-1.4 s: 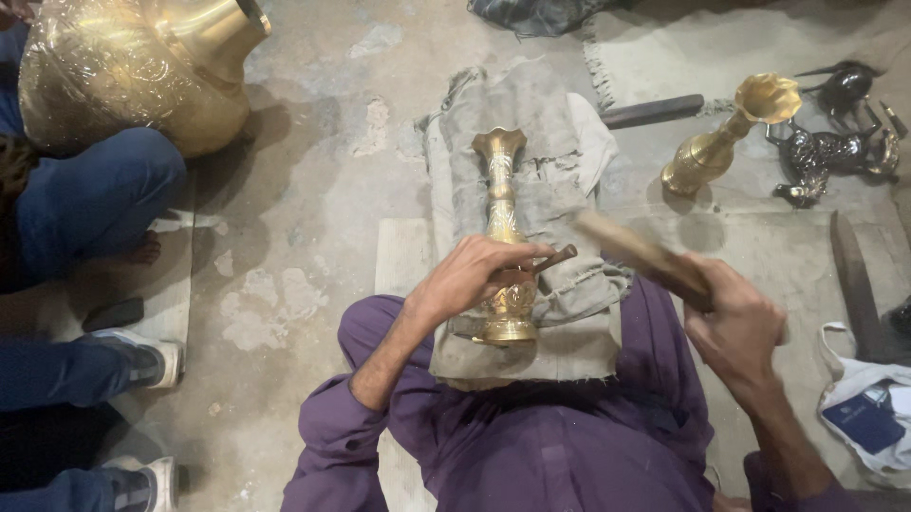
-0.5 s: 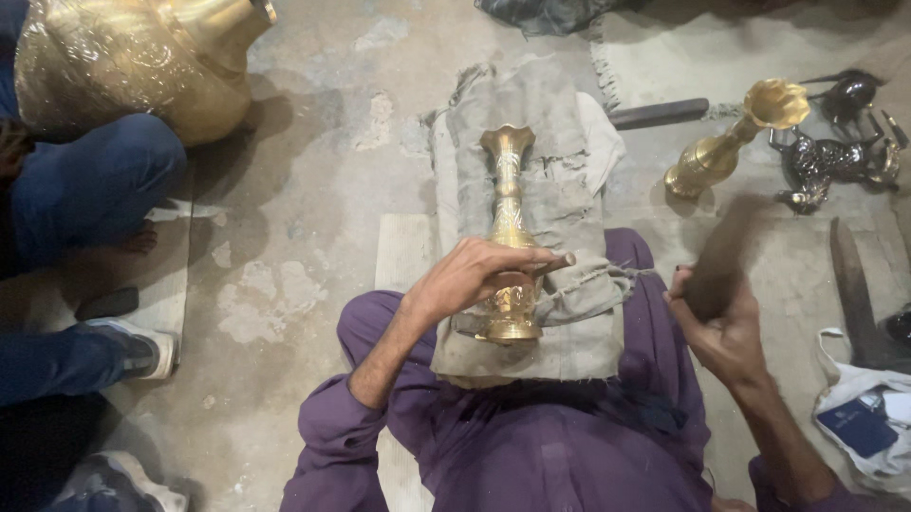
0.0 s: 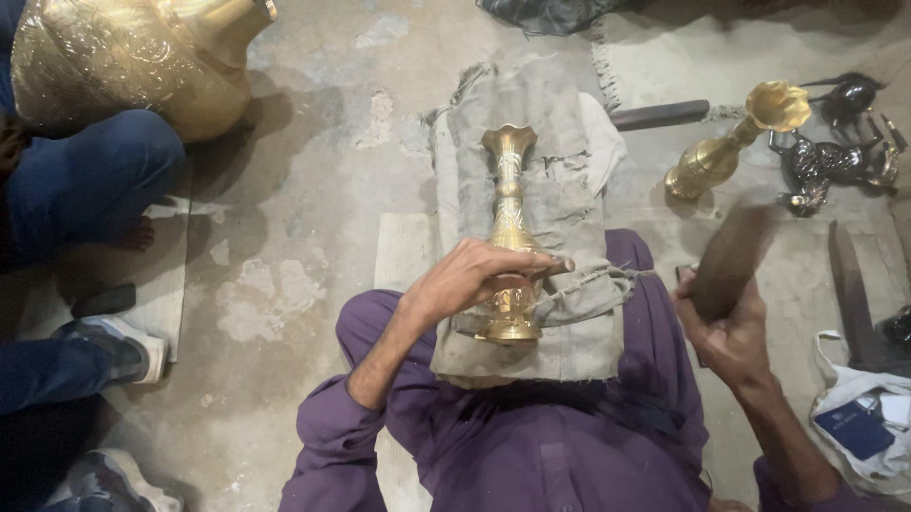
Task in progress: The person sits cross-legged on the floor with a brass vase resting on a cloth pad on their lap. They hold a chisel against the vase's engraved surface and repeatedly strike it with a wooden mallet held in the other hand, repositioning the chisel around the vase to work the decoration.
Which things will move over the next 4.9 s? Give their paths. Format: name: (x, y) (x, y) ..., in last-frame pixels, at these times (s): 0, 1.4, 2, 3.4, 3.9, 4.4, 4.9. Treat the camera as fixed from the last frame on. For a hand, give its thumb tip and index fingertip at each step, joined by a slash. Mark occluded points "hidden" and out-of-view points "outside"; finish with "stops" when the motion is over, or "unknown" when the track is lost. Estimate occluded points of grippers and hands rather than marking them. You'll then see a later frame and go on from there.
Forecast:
wooden mallet stick: (730, 265) (677, 277) (658, 228) (653, 205) (620, 228) (634, 245) (639, 252)
small metal chisel: (549, 270) (541, 275) (510, 259) (515, 265) (516, 266) (512, 274) (507, 284)
left hand: (522, 291)/(556, 257) (520, 294)/(543, 267) (506, 281)/(508, 243) (505, 286)/(512, 250) (506, 288)/(513, 254) (504, 289)/(510, 264) (504, 294)/(512, 273)
right hand: (688, 303)/(690, 269) (698, 288)/(696, 260) (675, 262)/(666, 204) (652, 252)/(635, 201) (644, 246)/(634, 213) (654, 250)/(636, 219) (661, 252)/(640, 228)

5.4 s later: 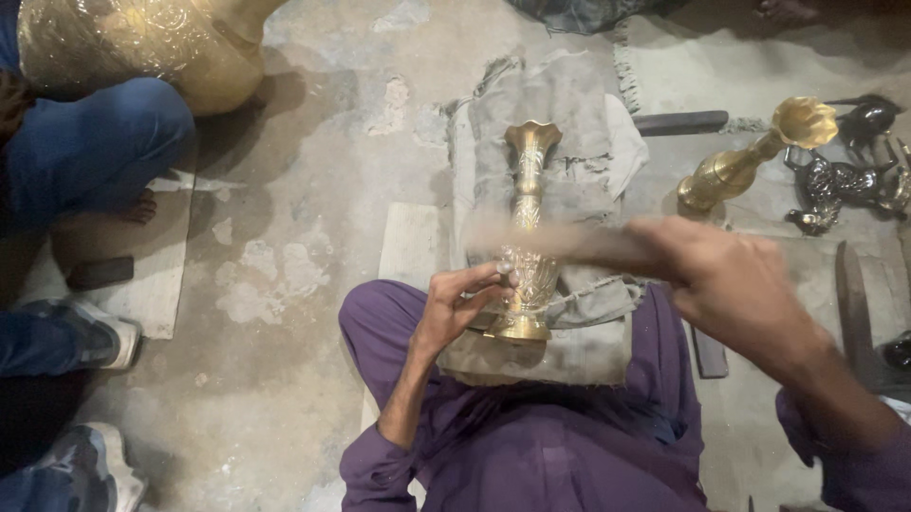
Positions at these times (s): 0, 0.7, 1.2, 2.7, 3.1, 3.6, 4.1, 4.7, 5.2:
wooden mallet stick: (619, 250) (621, 241) (569, 282) (629, 231) (629, 187) (616, 169) (619, 170) (631, 193) (641, 159)
small metal chisel: (505, 277) (494, 274) (434, 262) (506, 224) (509, 222) (511, 226) (516, 224) stops
slender engraved brass vase: (527, 232) (527, 232) (519, 228) (506, 235) stops
left hand: (502, 290)/(510, 261) (498, 283)/(497, 250) (455, 260)/(426, 237) (508, 246)/(502, 202) (508, 245)/(508, 201) (506, 249)/(510, 207) (508, 248)/(517, 208) (513, 247)/(518, 206) (510, 253)/(516, 213)
right hand: (653, 269)/(635, 226) (663, 254)/(635, 216) (586, 327)/(584, 287) (585, 319)/(595, 290) (620, 272)/(640, 226) (638, 241)/(648, 207) (636, 237)/(642, 198) (631, 242)/(644, 208) (640, 243)/(656, 212)

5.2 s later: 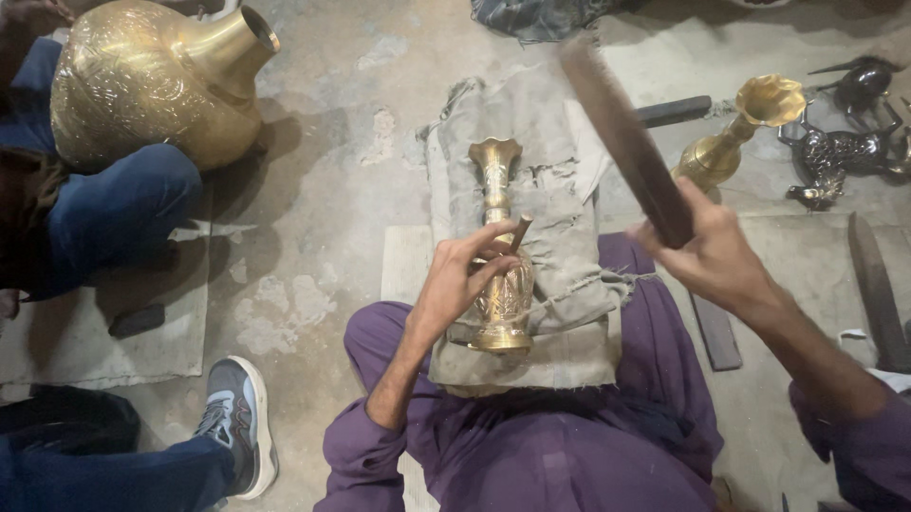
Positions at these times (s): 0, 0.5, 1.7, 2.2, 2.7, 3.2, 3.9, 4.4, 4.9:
wooden mallet stick: (633, 154) (624, 173) (597, 221) (628, 162) (632, 173) (596, 210) (641, 167) (626, 208) (615, 227)
right hand: (643, 238)/(656, 205) (642, 237)/(652, 202) (634, 247)/(627, 209) (625, 233)/(625, 199) (630, 226)/(632, 189) (642, 234)/(634, 206) (638, 233)/(642, 196) (656, 239)/(657, 205) (657, 249)/(647, 220)

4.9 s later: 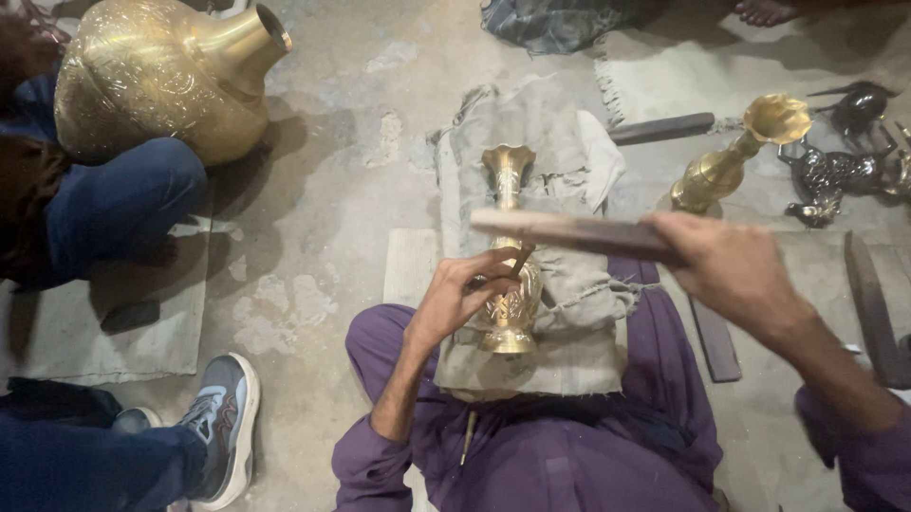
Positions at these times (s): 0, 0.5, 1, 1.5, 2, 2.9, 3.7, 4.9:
wooden mallet stick: (615, 238) (641, 220) (646, 202) (617, 243) (604, 244) (620, 195) (619, 195) (590, 167)
small metal chisel: (520, 262) (517, 266) (514, 270) (478, 251) (484, 238) (491, 241) stops
left hand: (511, 287)/(519, 247) (511, 286)/(519, 250) (508, 290)/(515, 253) (488, 264)/(478, 235) (497, 257)/(479, 223) (498, 261)/(488, 224) (502, 264)/(488, 227) (504, 266)/(488, 231)
right hand: (656, 261)/(647, 232) (637, 256)/(637, 229) (652, 257)/(651, 220) (648, 293)/(645, 247) (592, 320)/(587, 283) (636, 210)/(590, 167) (638, 198)/(587, 170) (632, 207)/(595, 152)

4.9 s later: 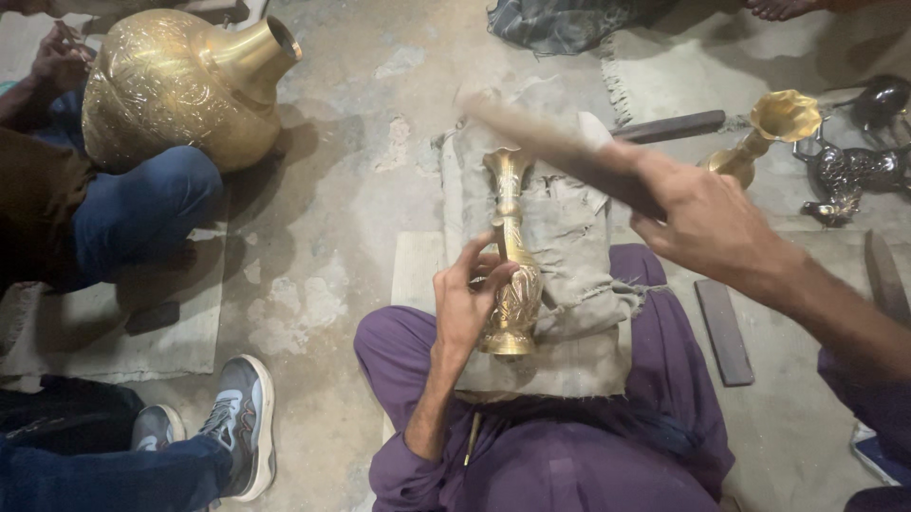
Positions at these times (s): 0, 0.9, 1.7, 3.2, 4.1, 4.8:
wooden mallet stick: (598, 168) (638, 206) (626, 197) (611, 191) (638, 220) (622, 203)
small metal chisel: (501, 245) (499, 251) (498, 253) (498, 256) (498, 260) (506, 263)
right hand: (641, 207)/(603, 153) (657, 205)/(592, 178) (656, 195)/(610, 169) (652, 216)/(614, 169) (651, 218)/(597, 197) (663, 210)/(629, 178)

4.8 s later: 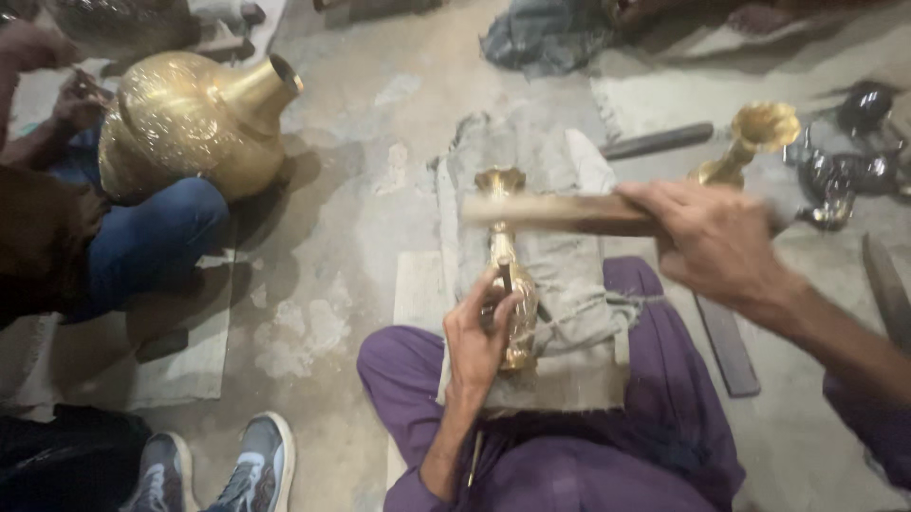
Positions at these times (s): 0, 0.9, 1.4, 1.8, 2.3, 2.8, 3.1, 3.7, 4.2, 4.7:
wooden mallet stick: (619, 216) (633, 201) (647, 250) (556, 355) (530, 365) (556, 329) (643, 315) (599, 248) (603, 221) (621, 218)
small metal chisel: (507, 280) (515, 281) (467, 306) (433, 307) (455, 293) (456, 293) (472, 290) (495, 284) stops
left hand: (514, 300)/(498, 267) (517, 299)/(505, 268) (488, 300)/(475, 282) (452, 314)/(431, 298) (473, 292)/(451, 282) (482, 297)/(452, 279) (491, 301)/(468, 280) (512, 297)/(488, 263) (513, 297)/(490, 266) (517, 299)/(496, 271)
right hand: (659, 221)/(624, 192) (672, 241)/(640, 201) (693, 266)/(658, 224) (579, 377)/(557, 333) (564, 380)/(538, 346) (573, 361)/(570, 325) (580, 355)/(594, 338) (625, 305)/(628, 251) (642, 249)/(597, 195) (625, 215)/(567, 196)

